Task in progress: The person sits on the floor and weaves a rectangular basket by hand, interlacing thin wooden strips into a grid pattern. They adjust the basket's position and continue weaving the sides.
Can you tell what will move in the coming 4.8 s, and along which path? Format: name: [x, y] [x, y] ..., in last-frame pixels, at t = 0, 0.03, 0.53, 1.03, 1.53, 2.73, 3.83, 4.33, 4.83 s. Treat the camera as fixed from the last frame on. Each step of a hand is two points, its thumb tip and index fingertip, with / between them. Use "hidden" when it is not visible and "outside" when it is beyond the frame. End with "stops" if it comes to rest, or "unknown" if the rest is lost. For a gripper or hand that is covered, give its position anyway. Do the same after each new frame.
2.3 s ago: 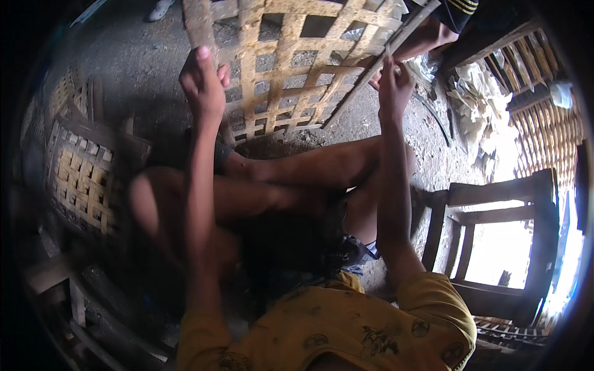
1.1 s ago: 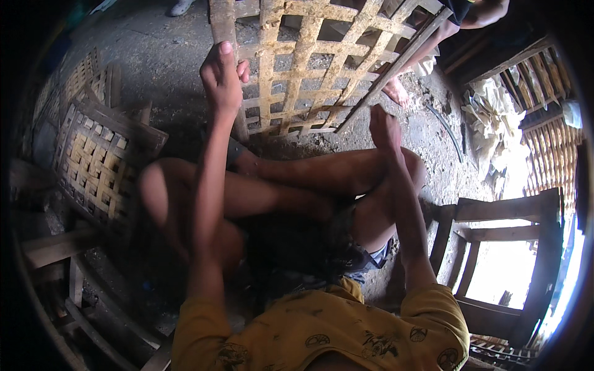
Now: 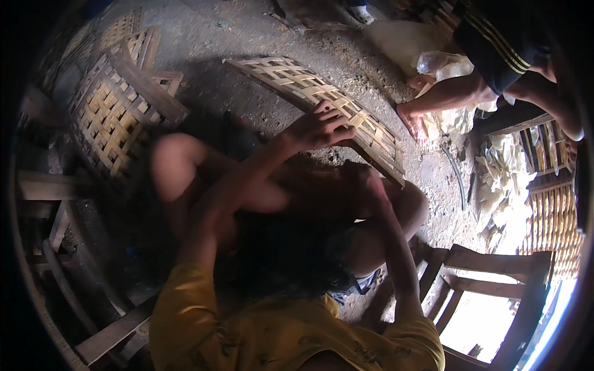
woven lattice panel with wooden frame: [320, 100] [322, 96] [294, 93] [294, 98] [293, 102] [287, 109] stops
left hand: [348, 133]/[358, 126] [346, 132]/[355, 124] [319, 137]/[328, 128] [316, 146]/[325, 127] [307, 162]/[308, 147] [295, 126]/[291, 104] [302, 128]/[298, 115] [302, 121]/[296, 111] [300, 124]/[294, 111]
right hand: [347, 171]/[349, 172] [339, 171]/[341, 172] [320, 184]/[322, 170] [338, 176]/[338, 163] [343, 167]/[342, 163] [288, 68]/[288, 68] [288, 69]/[291, 70] [284, 68]/[286, 70] [281, 68]/[282, 68]

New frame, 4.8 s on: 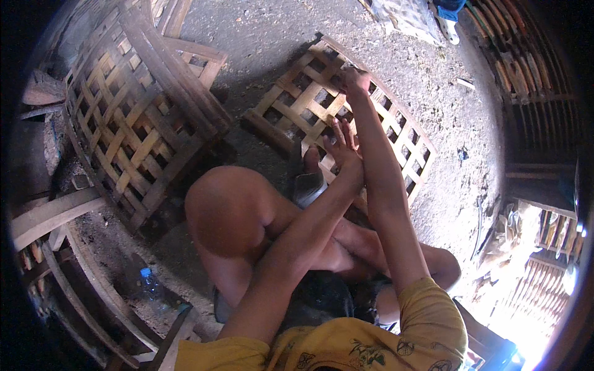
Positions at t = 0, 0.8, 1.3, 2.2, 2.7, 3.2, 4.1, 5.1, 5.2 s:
woven lattice panel with wooden frame: [135, 121] [135, 121] [135, 121] [135, 121] [135, 121] [135, 121] [135, 121] hidden [69, 30]
small thin scraping tool: [340, 70] [344, 69] [343, 66] [413, 170] [457, 177] [461, 197] hidden hidden hidden
left hand: [355, 147]/[350, 129] [353, 149]/[351, 126] [355, 152]/[352, 133] [387, 155]/[375, 161] [368, 189]/[364, 180] [156, 139]/[139, 120] [76, 147]/[75, 125] unknown
right hand: [346, 67]/[346, 66] [350, 68]/[347, 69] [348, 61]/[342, 67] [419, 177]/[417, 176] [456, 187]/[456, 185] [460, 182]/[444, 196] [413, 176]/[414, 190] [401, 178]/[403, 189] [408, 179]/[412, 189]

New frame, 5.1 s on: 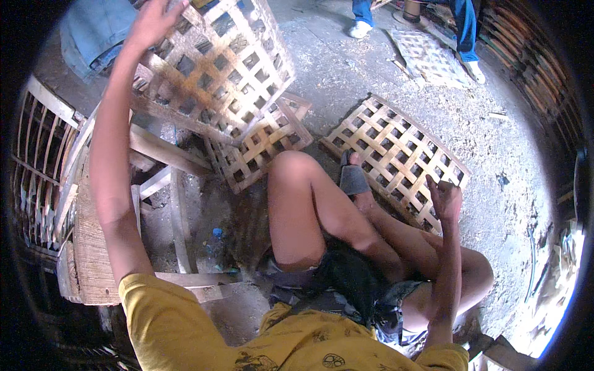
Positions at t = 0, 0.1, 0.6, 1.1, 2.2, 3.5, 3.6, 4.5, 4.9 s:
woven lattice panel with wooden frame: [218, 60] [244, 61] [311, 37] [430, 137] [436, 155] stops
left hand: [183, 3]/[176, 5] [199, 8]/[196, 8] outside/[221, 3] [386, 96]/[387, 98] [393, 139]/[396, 142] [393, 138]/[397, 139] [391, 137]/[397, 137] [390, 137]/[396, 134] [388, 137]/[393, 131]
right hand: [429, 178]/[437, 193] [437, 181]/[445, 195] [443, 173]/[447, 184] [472, 182]/[469, 181] [381, 215]/[387, 201] [389, 209]/[392, 202] [391, 206]/[392, 201] [419, 201]/[416, 198] [411, 200]/[407, 197]

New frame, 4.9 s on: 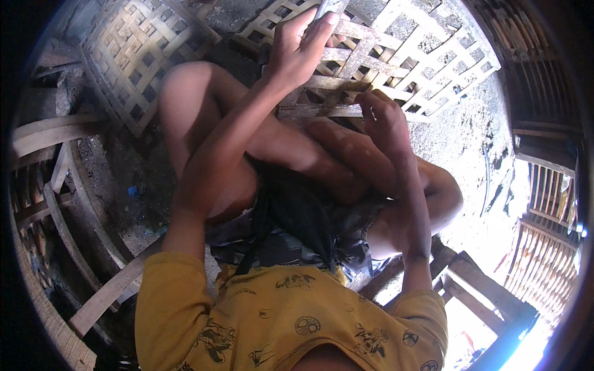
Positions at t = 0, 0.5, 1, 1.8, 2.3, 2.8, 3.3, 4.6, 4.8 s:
woven lattice panel with wooden frame: [392, 53] [392, 56] [394, 57] [390, 56] [395, 58] [393, 59] [396, 56] [402, 61] [404, 62]
left hand: [331, 19]/[337, 13] [327, 21]/[333, 16] [328, 19]/[336, 18] [326, 20]/[332, 18] [331, 22]/[339, 20] [332, 21]/[339, 20] [339, 20]/[346, 28] [344, 40]/[336, 42] [350, 39]/[342, 42]
right hand: [361, 104]/[355, 100] [346, 107]/[340, 102] [364, 102]/[358, 97] [364, 110]/[356, 103] [364, 109]/[354, 99] [357, 114]/[345, 100] [365, 113]/[355, 104] [362, 109]/[361, 103] [367, 107]/[365, 103]

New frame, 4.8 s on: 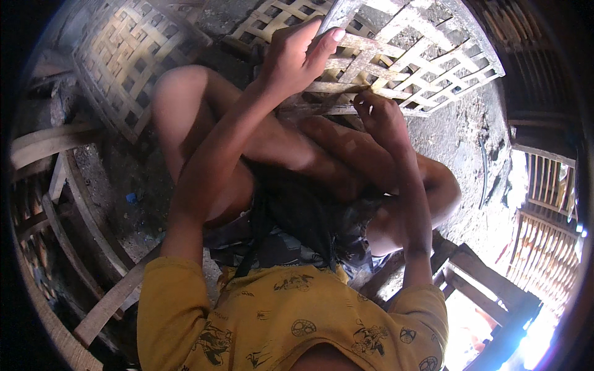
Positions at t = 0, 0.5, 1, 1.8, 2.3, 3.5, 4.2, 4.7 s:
small thin scraping tool: hidden [370, 101] [358, 105] [373, 105] hidden [372, 106] [358, 108] hidden
right hand: [360, 104]/[358, 99] [377, 103]/[376, 97] [369, 111]/[363, 101] [381, 105]/[378, 98] [370, 107]/[368, 103] [377, 108]/[376, 106] [365, 110]/[367, 109] [389, 110]/[390, 107]

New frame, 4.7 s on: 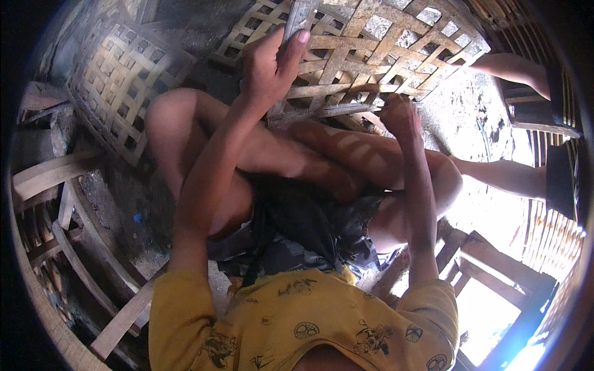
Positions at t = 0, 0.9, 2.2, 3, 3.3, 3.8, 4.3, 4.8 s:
woven lattice panel with wooden frame: [373, 54] [372, 53] [322, 61] [332, 60] [331, 62] [330, 61] [331, 60] [336, 60]
small thin scraping tool: hidden hidden [436, 69] [311, 59] [288, 65] [286, 72] [286, 70] [290, 65]
left hand: [303, 36]/[300, 47] [305, 39]/[301, 47] [340, 119]/[350, 110] [270, 39]/[262, 43] [271, 41]/[267, 47] stops
right hand: [381, 105]/[382, 102] [374, 103]/[375, 106] [439, 77]/[433, 74] [322, 69]/[313, 59] [294, 64]/[289, 61] [292, 71]/[289, 71] [296, 67]/[291, 68] [289, 73]/[294, 64]

